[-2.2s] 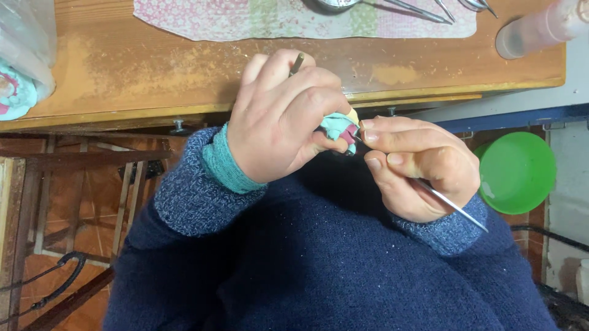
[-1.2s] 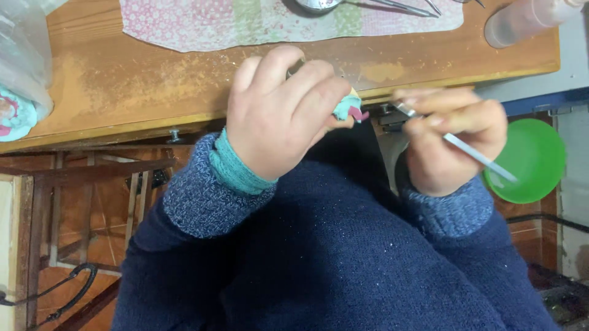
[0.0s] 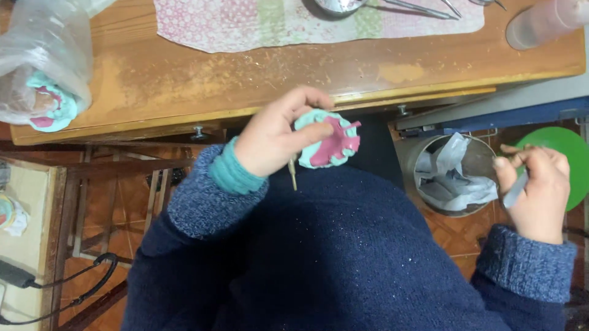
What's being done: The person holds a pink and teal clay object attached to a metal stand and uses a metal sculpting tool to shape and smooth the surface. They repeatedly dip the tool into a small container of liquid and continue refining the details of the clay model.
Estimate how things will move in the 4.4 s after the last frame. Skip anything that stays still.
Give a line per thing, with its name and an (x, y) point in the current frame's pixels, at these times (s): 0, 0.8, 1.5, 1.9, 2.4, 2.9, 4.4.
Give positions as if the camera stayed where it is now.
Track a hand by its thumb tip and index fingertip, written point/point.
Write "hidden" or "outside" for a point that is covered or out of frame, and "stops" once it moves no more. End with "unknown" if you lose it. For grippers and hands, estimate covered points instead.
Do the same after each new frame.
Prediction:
teal and pink dental model on metal stand: (327, 139) (330, 107) (314, 94) (301, 84) (302, 92) (306, 108) (335, 160)
flat-handled metal sculpting knife: (516, 187) (567, 60) (447, 36) (437, 59) (417, 122) (496, 102) (426, 150)
translucent plastic bottle with nozzle: (547, 23) (567, 21) (395, 33) (383, 41) (367, 101) (470, 57) (512, 34)
left hand: (332, 132)/(327, 116) (321, 98)/(330, 74) (306, 59)/(309, 55) (279, 41)/(291, 43) (287, 52)/(296, 47) (314, 109)/(310, 74) (339, 175)/(347, 139)
right hand: (500, 159)/(517, 175) (534, 44)/(584, 43) (410, 22)/(426, 24) (399, 44)/(419, 40) (366, 134)/(411, 118) (453, 82)/(508, 74) (428, 153)/(400, 163)

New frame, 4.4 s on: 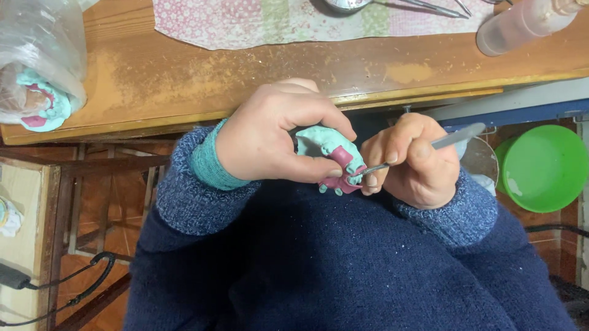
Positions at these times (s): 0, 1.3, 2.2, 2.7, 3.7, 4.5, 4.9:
teal and pink dental model on metal stand: (333, 158) (329, 128) (332, 136) (330, 141) (326, 145) (385, 136) (555, 155)
flat-handled metal sculpting knife: (425, 147) (404, 180) (437, 181) (436, 188) (441, 177) (494, 191) outside
left hand: (337, 173)/(345, 136) (337, 136)/(327, 104) (341, 144)/(328, 112) (340, 149)/(329, 118) (336, 148)/(324, 123) (385, 141)/(388, 107) (540, 164)/(573, 142)
right hand: (427, 150)/(399, 160) (361, 176)/(385, 164) (388, 166)/(416, 162) (387, 168)/(414, 167) (378, 160)/(415, 167) (459, 178)/(489, 172) outside

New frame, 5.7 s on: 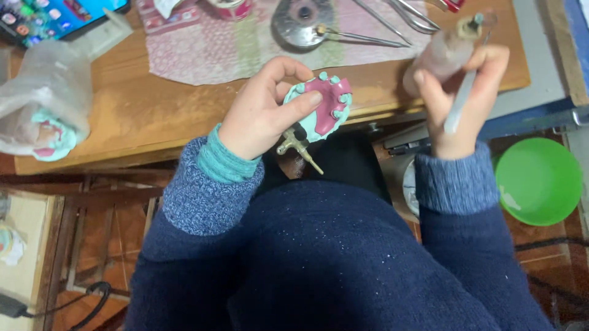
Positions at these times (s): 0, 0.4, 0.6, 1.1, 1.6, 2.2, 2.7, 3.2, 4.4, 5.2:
teal and pink dental model on metal stand: (319, 107) (309, 111) (303, 116) (303, 115) (303, 123) (318, 129) (319, 134) (317, 141) (304, 106) (301, 104)
flat-handled metal sculpting knife: (465, 87) (398, 141) (403, 141) (395, 151) (497, 96) (455, 128) (396, 125) (387, 125) (468, 95) (384, 154)
translucent plastic bottle with nozzle: (443, 58) (355, 127) (360, 125) (351, 136) (477, 54) (468, 40) (468, 40) (468, 40) (452, 57) (343, 134)
left hand: (315, 96)/(308, 75) (295, 85)/(289, 80) (288, 88)/(285, 83) (286, 88)/(285, 82) (308, 124)/(312, 104) (323, 128)/(324, 116) (328, 135)/(322, 112) (326, 141)/(322, 119) (309, 118)/(305, 82) (301, 114)/(295, 76)
right hand: (420, 82)/(463, 73) (355, 151)/(393, 130) (358, 149)/(396, 132) (352, 156)/(389, 139) (459, 81)/(498, 74) (434, 102)/(437, 103) (348, 136)/(378, 120) (346, 140)/(372, 123) (425, 85)/(470, 75) (339, 161)/(376, 144)

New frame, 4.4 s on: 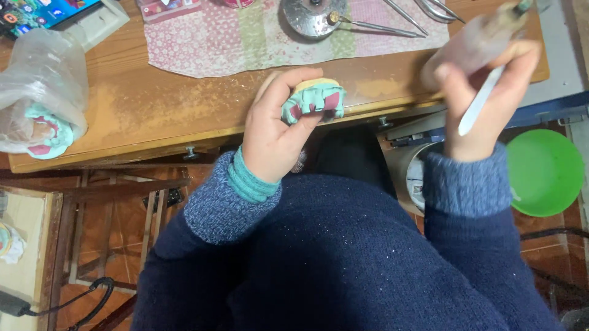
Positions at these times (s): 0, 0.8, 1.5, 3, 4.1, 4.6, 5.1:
teal and pink dental model on metal stand: (314, 100) (311, 98) (320, 108) (338, 129) (340, 134) (336, 136) (335, 138)
flat-handled metal sculpting knife: (486, 90) (397, 151) (517, 73) (439, 138) (436, 168) (428, 168) (428, 170)
translucent plastic bottle with nozzle: (472, 49) (356, 131) (507, 29) (490, 42) stops
left hand: (319, 112)/(316, 73) (310, 108)/(306, 68) (325, 118)/(319, 87) (344, 139)/(343, 103) (344, 145)/(350, 108) (341, 146)/(347, 112) (346, 147)/(346, 114)
right hand: (441, 78)/(489, 68) (349, 158)/(389, 141) (479, 51)/(527, 55) (408, 140)/(409, 120) (388, 158)/(421, 153) (382, 157)/(412, 154) (383, 161)/(407, 159)

